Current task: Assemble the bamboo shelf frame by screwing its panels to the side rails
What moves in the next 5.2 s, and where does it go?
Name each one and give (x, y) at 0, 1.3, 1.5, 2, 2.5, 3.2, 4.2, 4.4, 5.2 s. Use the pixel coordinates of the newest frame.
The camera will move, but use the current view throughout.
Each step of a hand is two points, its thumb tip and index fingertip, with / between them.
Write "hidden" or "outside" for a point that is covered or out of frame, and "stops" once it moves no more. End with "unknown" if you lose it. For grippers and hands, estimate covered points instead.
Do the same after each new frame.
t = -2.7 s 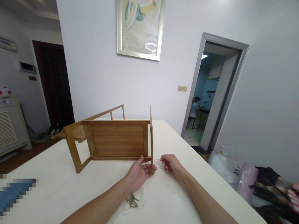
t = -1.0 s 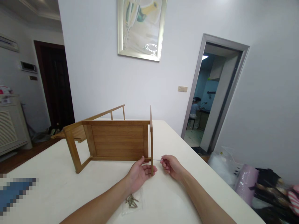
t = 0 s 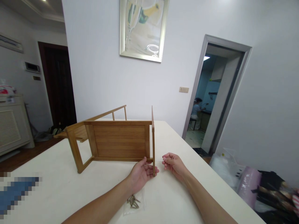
left hand: (146, 157)/(151, 162) (146, 156)/(150, 161) (146, 156)/(150, 161) (146, 156)/(150, 162) (146, 155)/(149, 161) (153, 165)/(152, 163) stops
right hand: (163, 158)/(164, 158) (163, 158)/(162, 157) (163, 157)/(162, 157) (162, 158)/(162, 158) (162, 159)/(160, 155) (162, 160)/(162, 160) (162, 159)/(163, 162) (162, 158)/(163, 161) (162, 158)/(165, 164)

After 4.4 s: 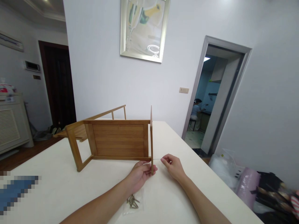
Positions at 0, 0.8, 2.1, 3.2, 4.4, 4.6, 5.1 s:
left hand: (153, 164)/(151, 163) (152, 164)/(151, 164) (153, 166)/(154, 166) (153, 168)/(154, 167) (155, 171)/(152, 165) (156, 171)/(152, 164) (159, 177)/(157, 169)

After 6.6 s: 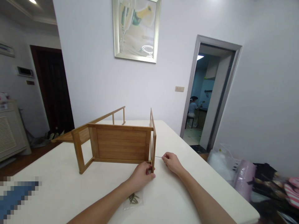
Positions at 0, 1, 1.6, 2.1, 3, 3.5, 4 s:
bamboo shelf frame: (120, 144) (121, 143) (121, 143) (121, 143) (136, 145) (147, 143) (152, 138)
silver hex key: (159, 157) (164, 161) (164, 154) (144, 192) (140, 196) stops
left hand: (154, 175)/(156, 170) (119, 164)/(118, 164) (114, 174)/(116, 177) (86, 154)/(76, 153) (105, 164)/(105, 164) (116, 166)/(123, 165) (141, 159)/(143, 165)
right hand: (164, 157)/(163, 160) (166, 158)/(163, 159) (165, 151)/(163, 149) (146, 186)/(141, 189) (169, 158)/(172, 156) (178, 149)/(178, 150) (176, 148)/(177, 145)

